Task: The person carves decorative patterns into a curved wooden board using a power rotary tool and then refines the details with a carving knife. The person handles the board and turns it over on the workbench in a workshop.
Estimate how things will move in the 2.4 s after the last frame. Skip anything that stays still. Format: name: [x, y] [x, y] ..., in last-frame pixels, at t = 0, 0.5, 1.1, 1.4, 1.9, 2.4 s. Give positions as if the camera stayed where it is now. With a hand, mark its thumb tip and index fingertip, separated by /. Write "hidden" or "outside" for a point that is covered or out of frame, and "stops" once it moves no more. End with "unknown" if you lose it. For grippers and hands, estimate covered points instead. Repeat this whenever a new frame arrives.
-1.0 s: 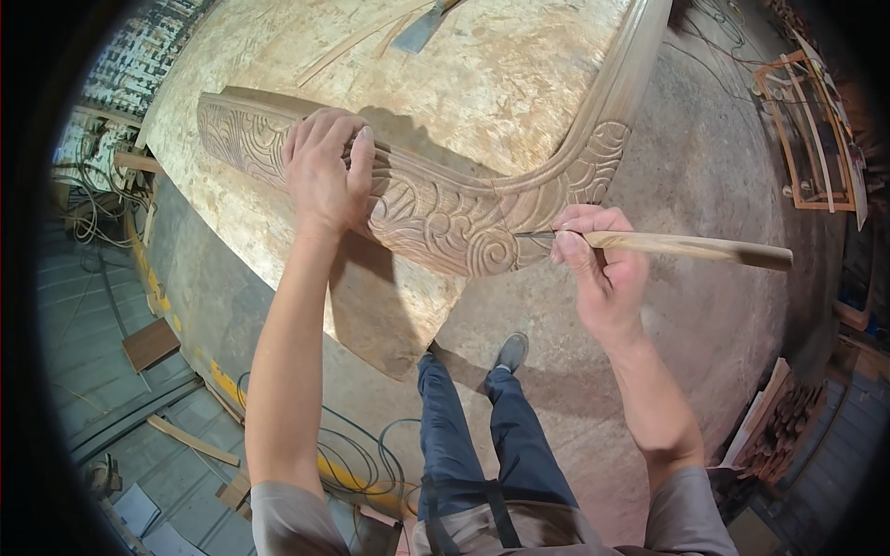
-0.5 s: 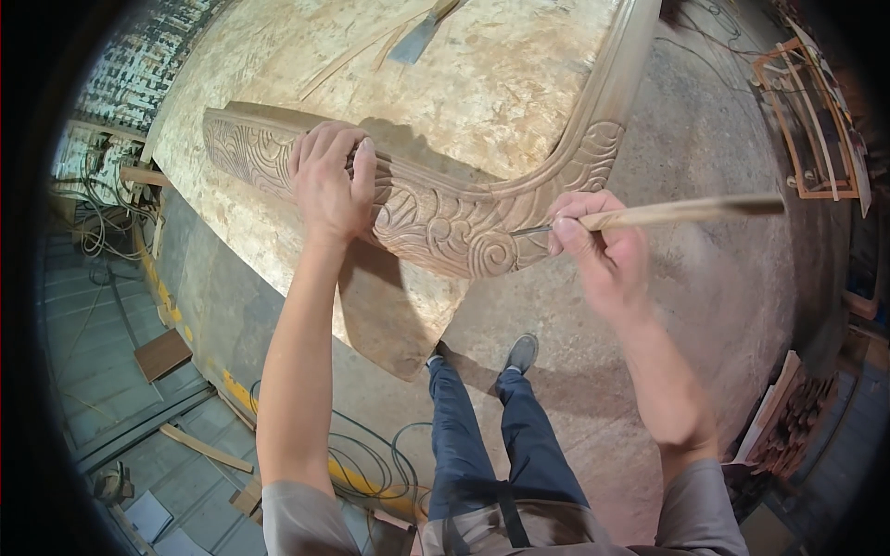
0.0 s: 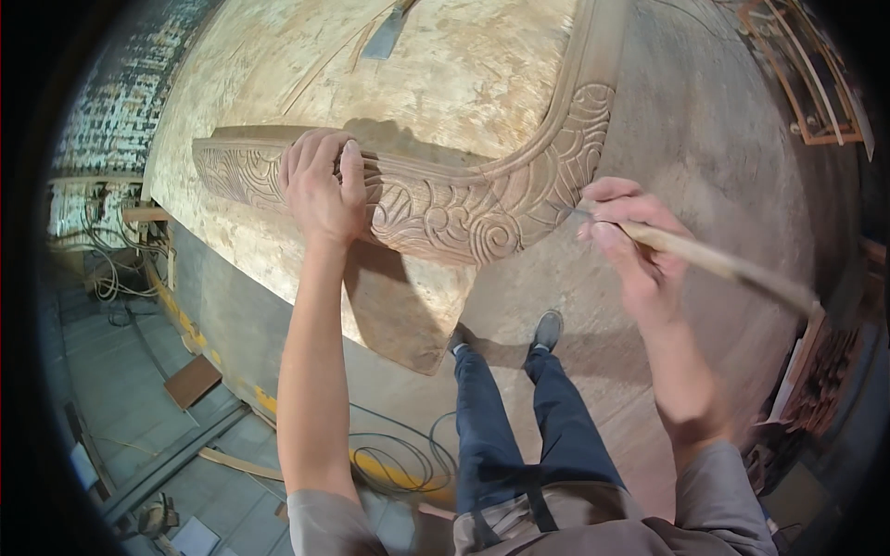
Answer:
carving knife with long wooden handle: [681, 247] [642, 349] [655, 444] [694, 407] [664, 153] [514, 50]
left hand: [353, 144]/[350, 137] [356, 146]/[351, 133] [358, 156]/[348, 129] [341, 157]/[338, 128] [333, 166]/[324, 130] [565, 234]/[543, 259]
right hand: [596, 229]/[590, 221] [576, 313]/[582, 301] [623, 421]/[643, 402] [664, 399]/[666, 362] [652, 147]/[610, 131] [507, 91]/[457, 72]

